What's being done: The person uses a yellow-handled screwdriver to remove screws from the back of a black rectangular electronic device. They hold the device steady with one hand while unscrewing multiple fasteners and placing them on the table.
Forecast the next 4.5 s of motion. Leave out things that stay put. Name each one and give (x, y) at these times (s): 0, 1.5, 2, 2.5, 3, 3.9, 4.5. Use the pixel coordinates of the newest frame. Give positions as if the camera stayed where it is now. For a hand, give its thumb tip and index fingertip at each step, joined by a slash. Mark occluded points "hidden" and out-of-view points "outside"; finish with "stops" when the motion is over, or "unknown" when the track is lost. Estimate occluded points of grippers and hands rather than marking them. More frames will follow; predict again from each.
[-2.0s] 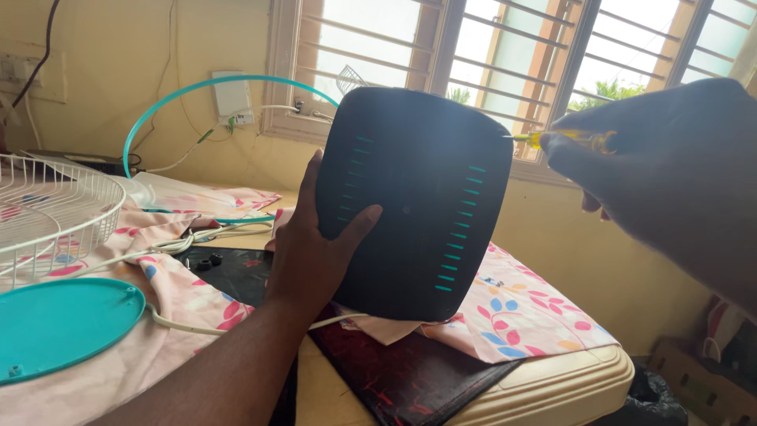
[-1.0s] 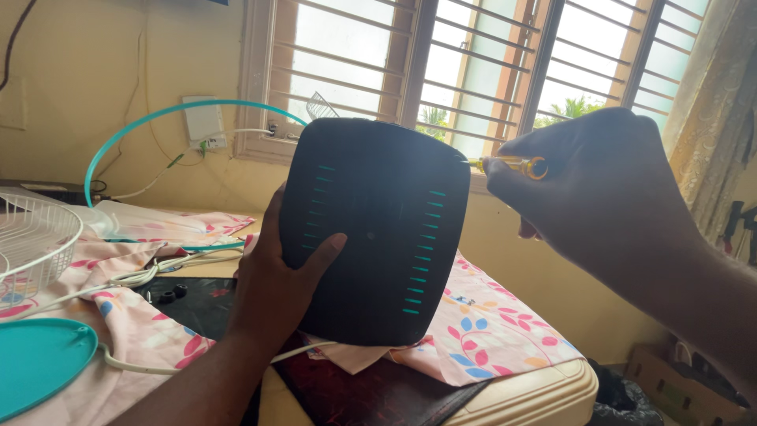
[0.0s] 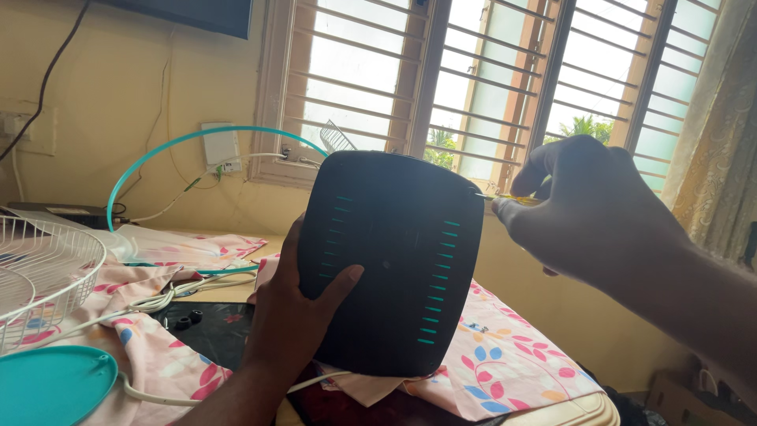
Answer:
yellow-handled screwdriver: (511, 199) (506, 199) (512, 204) (532, 196) (554, 187) (544, 184) (528, 180)
right hand: (503, 211)/(534, 195) (526, 195)/(533, 228) (506, 179)/(514, 204) (533, 203)/(510, 227) (562, 205)/(567, 197) (567, 198)/(575, 187) (548, 194)/(553, 185)

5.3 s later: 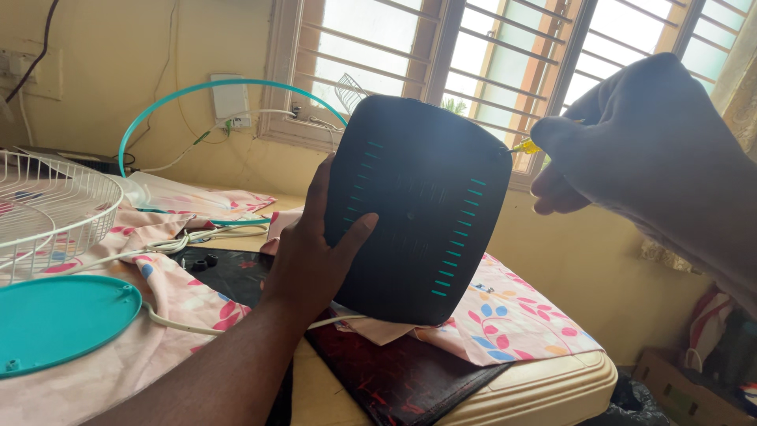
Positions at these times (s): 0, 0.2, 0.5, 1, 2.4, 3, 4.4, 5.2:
yellow-handled screwdriver: (529, 147) (540, 150) (560, 152) (553, 151) (541, 173) (467, 209) (260, 310) (265, 295)
left hand: (372, 221)/(327, 154) (374, 221)/(327, 153) (375, 224)/(327, 156) (373, 222)/(322, 152) (371, 223)/(322, 156) (338, 154)/(293, 145) (198, 271)/(189, 256) (210, 260)/(203, 250)
right hand: (550, 138)/(562, 169) (557, 132)/(563, 169) (576, 127)/(555, 164) (535, 152)/(557, 156) (556, 171)/(565, 182) (479, 233)/(471, 295) (250, 327)/(276, 334) (256, 309)/(281, 332)

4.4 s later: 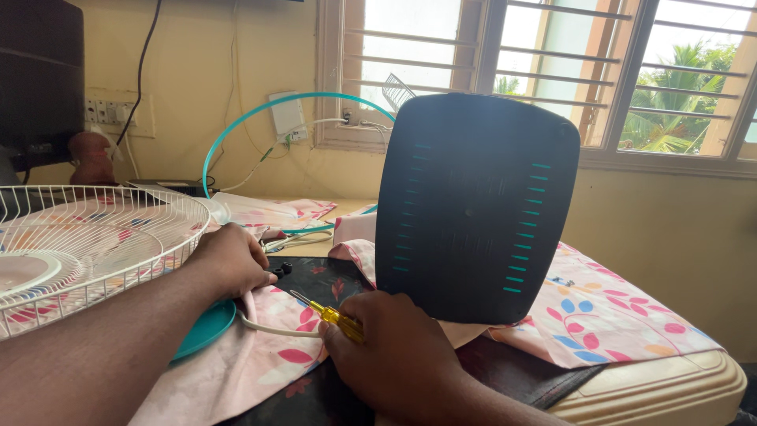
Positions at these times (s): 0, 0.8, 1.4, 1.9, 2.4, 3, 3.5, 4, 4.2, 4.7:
yellow-handled screwdriver: (332, 316) (336, 302) (422, 221) (420, 213) (459, 252) (445, 266) stops
small black rubber foot with screw: hidden hidden hidden (341, 265) (348, 270) (368, 303) (373, 295) (381, 300) stops
left hand: (273, 283)/(264, 270) (282, 273)/(276, 264) (280, 258)/(272, 250) (323, 263)/(330, 267) (339, 256)/(348, 265) (351, 286)/(350, 293) (360, 294)/(361, 287) (371, 301)/(366, 301) (375, 301)/(370, 299) (381, 302)/(374, 302)
right hand: (326, 331)/(348, 337) (329, 315)/(353, 335) (406, 236)/(399, 279) (355, 273)/(383, 249) (397, 280)/(402, 284) (393, 299)/(395, 302) (399, 302)/(434, 306) stops

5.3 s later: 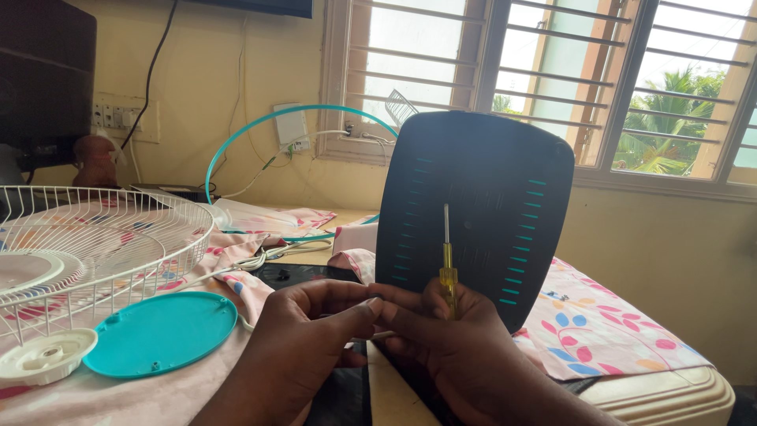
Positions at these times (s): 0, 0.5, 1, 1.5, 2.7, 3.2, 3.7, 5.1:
yellow-handled screwdriver: (448, 269) (443, 270) (554, 147) (498, 70) (504, 74) (505, 76) stops
small black rubber foot with screw: (375, 299) (373, 301) (365, 197) (407, 138) (411, 122) (416, 128) (413, 120) (419, 123)
left hand: (382, 301)/(376, 302) (373, 299)/(376, 309) (361, 201)/(362, 200) (409, 141)/(410, 138) (412, 128)/(404, 126) (416, 132)/(411, 130) (414, 125)/(400, 117) (423, 132)/(414, 115)
right hand: (394, 303)/(433, 308) (388, 309)/(379, 299) (489, 167)/(517, 213) (460, 134)/(490, 116) (461, 129)/(490, 134) (462, 129)/(496, 136) (462, 130)/(491, 138) (534, 90)/(519, 113)

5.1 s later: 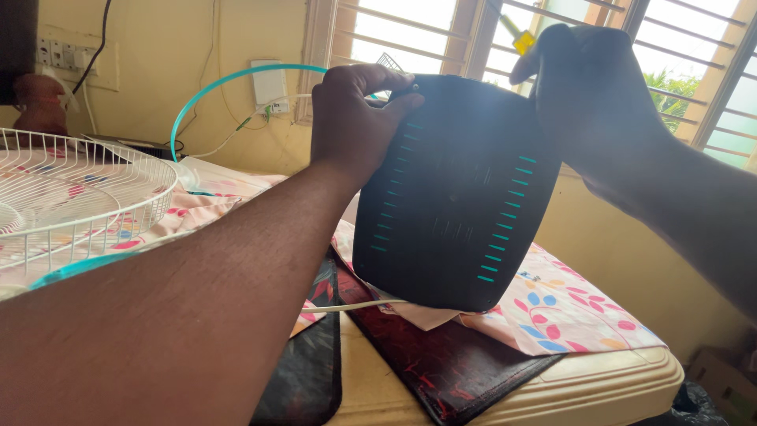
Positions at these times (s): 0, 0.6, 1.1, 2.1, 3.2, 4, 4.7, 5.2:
yellow-handled screwdriver: (520, 38) (473, 88) (468, 84) (460, 82) (447, 85) (432, 84) (455, 98) (461, 114)
right hand: (545, 57)/(524, 84) (476, 98)/(489, 99) (457, 99)/(479, 85) (437, 94)/(467, 85) (465, 46)/(469, 45) (443, 77)/(467, 66) (425, 104)/(460, 66) (467, 97)/(459, 102)

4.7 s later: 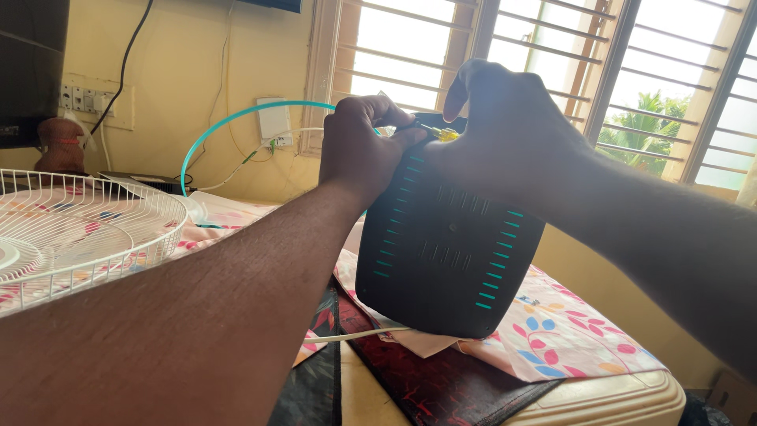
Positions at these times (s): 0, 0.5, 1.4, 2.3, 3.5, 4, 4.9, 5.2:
yellow-handled screwdriver: (446, 135) (452, 148) (469, 120) (464, 113) hidden (444, 95) (453, 101) (438, 113)
right hand: (419, 141)/(450, 106) (457, 134)/(451, 136) (455, 132)/(473, 129) (442, 126)/(464, 122) (433, 101)/(445, 74) (423, 97)/(447, 101) (446, 105)/(463, 110) (433, 87)/(499, 134)

